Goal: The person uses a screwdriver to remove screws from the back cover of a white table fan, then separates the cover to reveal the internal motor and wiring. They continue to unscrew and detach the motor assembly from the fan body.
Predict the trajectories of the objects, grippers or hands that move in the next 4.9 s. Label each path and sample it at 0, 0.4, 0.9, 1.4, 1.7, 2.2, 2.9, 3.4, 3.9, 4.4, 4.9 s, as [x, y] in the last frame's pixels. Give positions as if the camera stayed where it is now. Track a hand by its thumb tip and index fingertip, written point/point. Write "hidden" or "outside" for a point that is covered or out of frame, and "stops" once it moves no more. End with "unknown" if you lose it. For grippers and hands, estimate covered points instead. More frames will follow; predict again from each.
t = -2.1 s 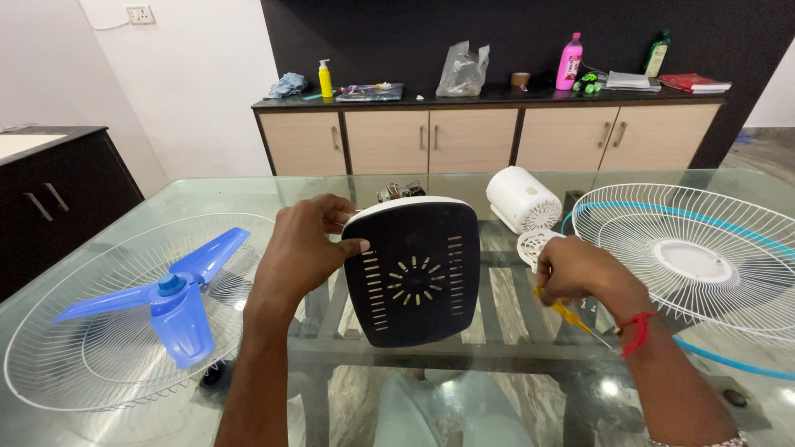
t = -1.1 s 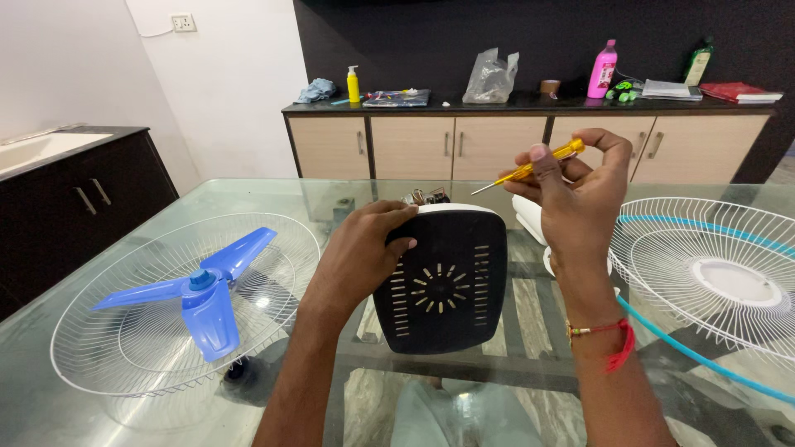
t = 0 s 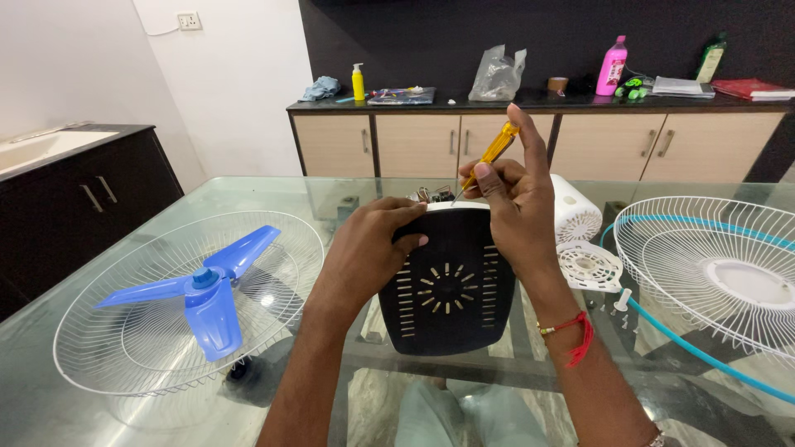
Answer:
yellow screwdriver: [486, 160] [488, 158] [479, 158] [525, 157] [539, 162] [537, 163] [535, 165] [538, 164] [539, 164] [522, 151] [503, 151]
right hand: [475, 166]/[514, 108] [478, 163]/[522, 105] [472, 166]/[506, 123] [523, 155]/[518, 145] [537, 155]/[541, 141] [542, 157]/[551, 127] [539, 159]/[549, 136] [541, 160]/[553, 139] [541, 159]/[551, 139] [514, 153]/[520, 132] [494, 156]/[506, 139]

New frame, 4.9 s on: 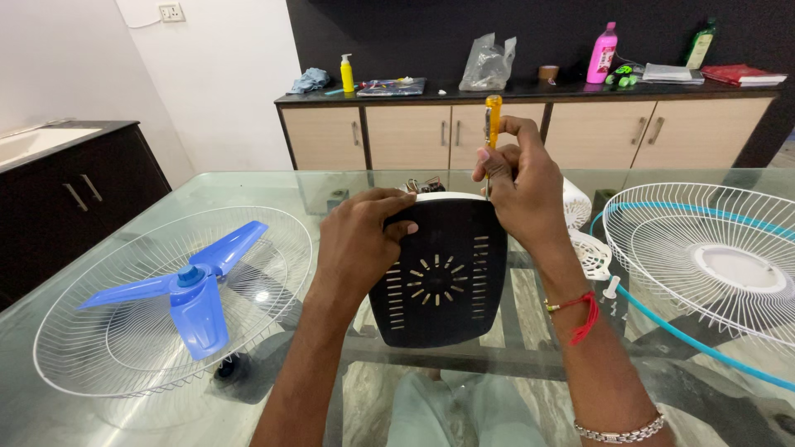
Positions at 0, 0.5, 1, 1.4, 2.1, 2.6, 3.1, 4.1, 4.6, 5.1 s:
yellow screwdriver: [491, 142] [509, 141] [510, 150] [542, 153] [549, 190] [549, 183] [546, 162] [521, 159] [508, 159] [493, 164]
right hand: [481, 147]/[494, 129] [505, 142]/[498, 130] [502, 154]/[506, 141] [531, 152]/[548, 141] [523, 190]/[563, 174] [530, 188]/[555, 164] [524, 168]/[543, 146] [511, 165]/[516, 144] [502, 160]/[504, 146] [475, 175]/[485, 159]

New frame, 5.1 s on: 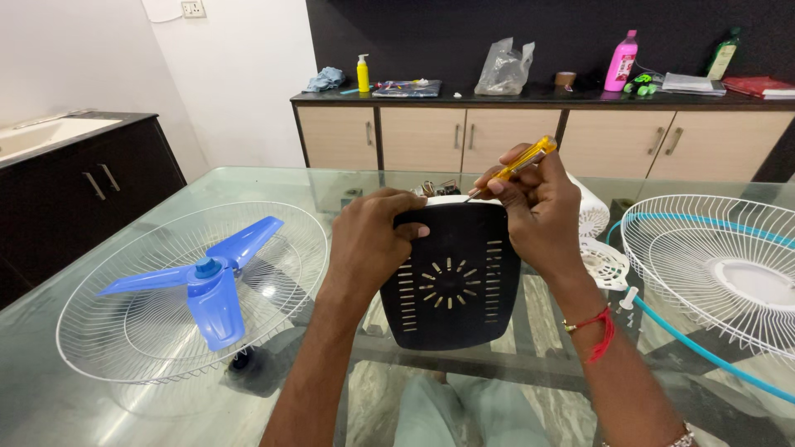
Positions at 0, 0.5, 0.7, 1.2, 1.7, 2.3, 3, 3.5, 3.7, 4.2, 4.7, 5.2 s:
yellow screwdriver: [513, 168] [483, 158] [476, 159] [449, 169] [432, 156] [407, 181] [391, 188] [492, 156] [542, 166] [543, 211] [545, 228] [618, 190]
black vented fan base cover: [450, 277] [447, 277] [450, 279] [442, 276] [445, 277] [447, 279] [450, 280] [448, 279] [448, 279] [449, 280] [452, 282] [502, 273]
white table fan body with motor: [447, 200] [432, 201] [430, 203] [411, 204] [420, 204] [381, 223] [382, 227] [442, 201] stops
left hand: [425, 227]/[424, 202] [426, 230]/[420, 196] [425, 235]/[411, 198] [415, 236]/[392, 169] [413, 247]/[392, 170] [418, 248]/[395, 180] [416, 252]/[392, 212] [416, 255]/[402, 182] [415, 255]/[405, 181] [390, 250]/[379, 226] [387, 254]/[382, 235] [415, 244]/[408, 224]
right hand: [494, 178]/[504, 162] [470, 168]/[469, 153] [465, 167]/[466, 154] [437, 185]/[437, 166] [424, 171]/[423, 149] [406, 199]/[397, 180] [391, 208]/[380, 182] [485, 158]/[495, 142] [529, 173]/[534, 152] [524, 218]/[532, 196] [524, 240]/[531, 216] [585, 205]/[586, 196]

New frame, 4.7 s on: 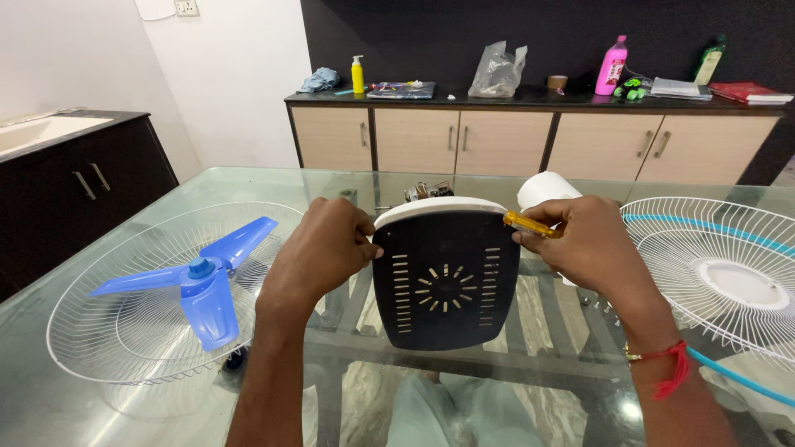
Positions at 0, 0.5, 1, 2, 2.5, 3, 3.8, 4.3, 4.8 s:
yellow screwdriver: [537, 227] [622, 184] outside outside outside outside outside [775, 202] [626, 250]
black vented fan base cover: [445, 281] [495, 270] [622, 215] [692, 212] [740, 233] [726, 265] [728, 280] stops
white table fan body with motor: [440, 202] [440, 202] [440, 202] [441, 268] [445, 270] stops
left hand: [380, 252]/[375, 233] [408, 242]/[401, 222] [503, 236]/[502, 215] [405, 233]/[397, 198] [415, 250]/[402, 203] stops
right hand: [516, 239]/[523, 215] [575, 204]/[576, 196] [731, 146]/[714, 168] outside outside outside outside/[785, 270] [718, 211]/[755, 228] [574, 260]/[602, 239]

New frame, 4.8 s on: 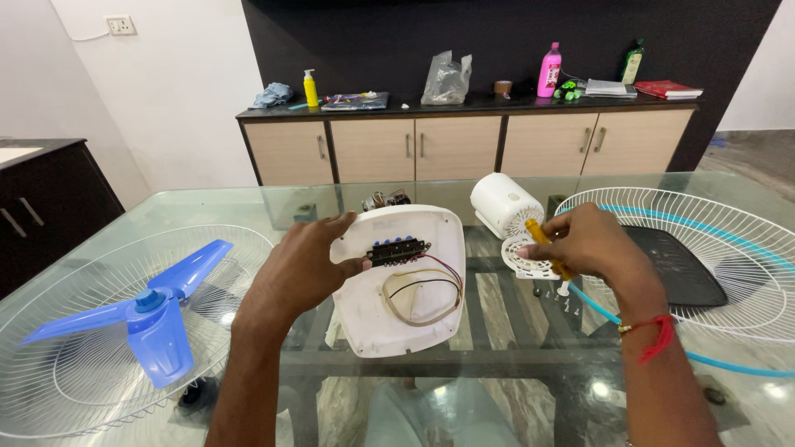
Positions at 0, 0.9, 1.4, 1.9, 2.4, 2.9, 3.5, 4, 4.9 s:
yellow screwdriver: [549, 250] [582, 333] stops
white table fan body with motor: [401, 281] [401, 280] [400, 280] [400, 280] [399, 279] [392, 281] [343, 313] [328, 312] [343, 318]
left hand: [369, 266]/[353, 212] [369, 267]/[355, 213] [369, 269]/[354, 217] [370, 266]/[355, 212] [341, 239]/[358, 207] [310, 254]/[347, 212] [269, 255]/[294, 235] [252, 258]/[275, 238] [289, 217]/[308, 254]
right hand: [522, 258]/[546, 236] [566, 330]/[572, 321] [565, 328]/[572, 320] [564, 309]/[576, 302] [472, 236]/[465, 217] [464, 249]/[454, 233] [438, 317]/[415, 288] [414, 269]/[414, 249] [378, 253]/[376, 256]

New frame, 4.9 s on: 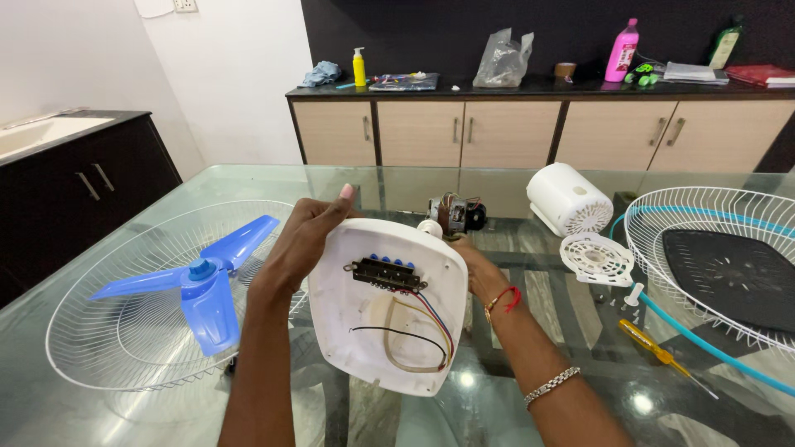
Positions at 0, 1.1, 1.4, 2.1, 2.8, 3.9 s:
white table fan body with motor: [390, 299] [371, 302] [371, 302] [381, 293] [428, 268] [463, 249]
left hand: [349, 192]/[363, 232] [327, 216]/[328, 241] [326, 213]/[329, 239] [322, 212]/[332, 232] [344, 245]/[354, 241] [365, 335]/[404, 255]
right hand: [427, 237]/[424, 239] [424, 241]/[427, 238] [413, 244]/[421, 239] [425, 228]/[431, 226] [455, 195]/[468, 186] [469, 176]/[500, 121]

